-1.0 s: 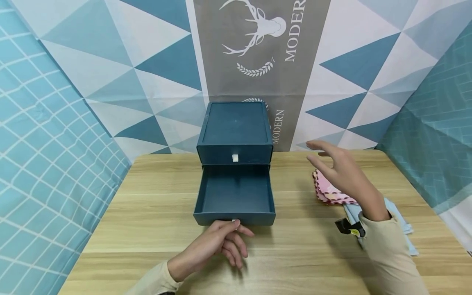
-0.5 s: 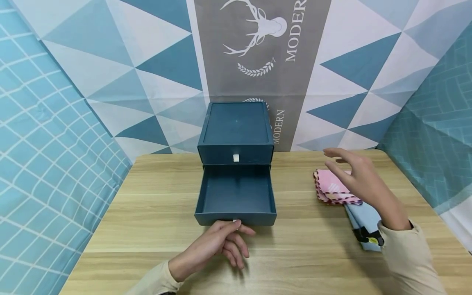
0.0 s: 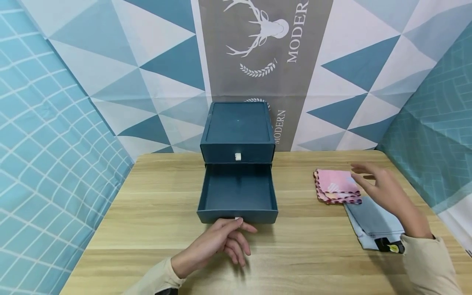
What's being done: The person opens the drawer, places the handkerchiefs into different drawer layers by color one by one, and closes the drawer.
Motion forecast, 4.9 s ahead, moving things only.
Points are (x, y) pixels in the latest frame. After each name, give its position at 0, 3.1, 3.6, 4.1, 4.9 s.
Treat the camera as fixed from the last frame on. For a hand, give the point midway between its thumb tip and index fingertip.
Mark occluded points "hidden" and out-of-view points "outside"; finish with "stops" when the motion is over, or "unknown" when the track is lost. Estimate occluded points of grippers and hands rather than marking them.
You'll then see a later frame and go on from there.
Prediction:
light blue handkerchief: (376, 222) hidden (388, 204) (374, 186) (349, 176)

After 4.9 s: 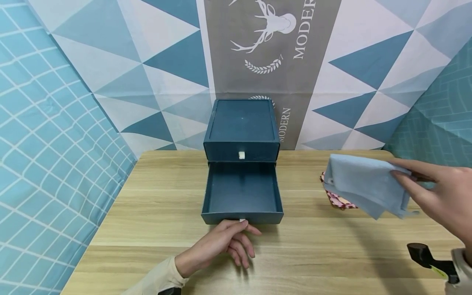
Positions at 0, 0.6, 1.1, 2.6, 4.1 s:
light blue handkerchief: (368, 184) (350, 174) (331, 164) (253, 172) (243, 188)
right hand: (395, 168) (375, 158) (360, 151) (272, 158) (248, 171)

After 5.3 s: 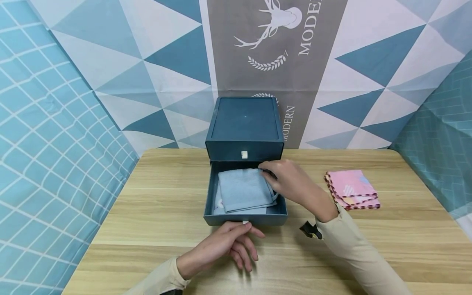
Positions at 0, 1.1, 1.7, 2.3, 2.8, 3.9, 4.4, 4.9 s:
teal drawer with white pull tab: (246, 210) (246, 210) (246, 209) (247, 207) (245, 203) (245, 185) (244, 178) (244, 174)
left hand: (255, 233) (255, 233) (256, 233) (257, 229) (255, 222) (252, 197) (252, 188) (251, 183)
right hand: (255, 172) (271, 140) stops

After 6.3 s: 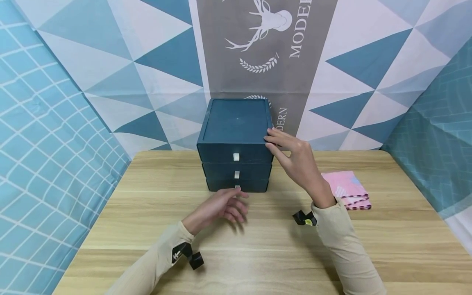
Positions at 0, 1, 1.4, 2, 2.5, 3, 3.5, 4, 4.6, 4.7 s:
teal drawer with white pull tab: (237, 185) (237, 185) (240, 184) (239, 184) (239, 186) (237, 189) (235, 193) (236, 197) (238, 202) (238, 203)
left hand: (241, 195) (242, 193) (241, 193) (241, 194) (240, 196) (240, 201) (239, 210) (240, 215) (241, 223) (241, 224)

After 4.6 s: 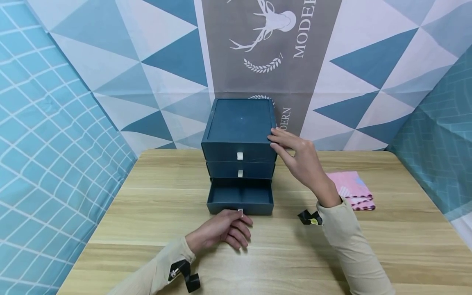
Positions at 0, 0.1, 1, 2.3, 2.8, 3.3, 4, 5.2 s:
teal drawer with white pull tab: (240, 198) (240, 199) (241, 211) stops
left hand: (244, 221) (244, 222) (246, 244) (248, 250) (247, 249) (246, 248) stops
right hand: (267, 142) (267, 142) (267, 142) (267, 142) (271, 141) (306, 145) (346, 150) (347, 174)

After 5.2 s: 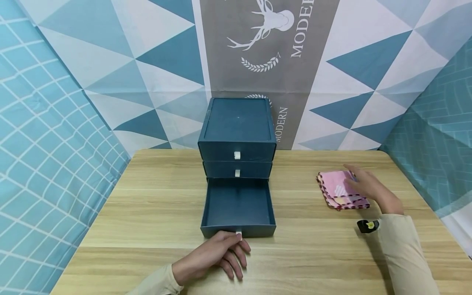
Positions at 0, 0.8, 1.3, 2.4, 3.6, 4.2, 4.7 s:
pink handkerchief with striped edging: (342, 189) (341, 196) (339, 196) (334, 186) (328, 173) (319, 163) hidden
right hand: (343, 173) (345, 185) (346, 182) (344, 169) (342, 161) (335, 163) (323, 165)

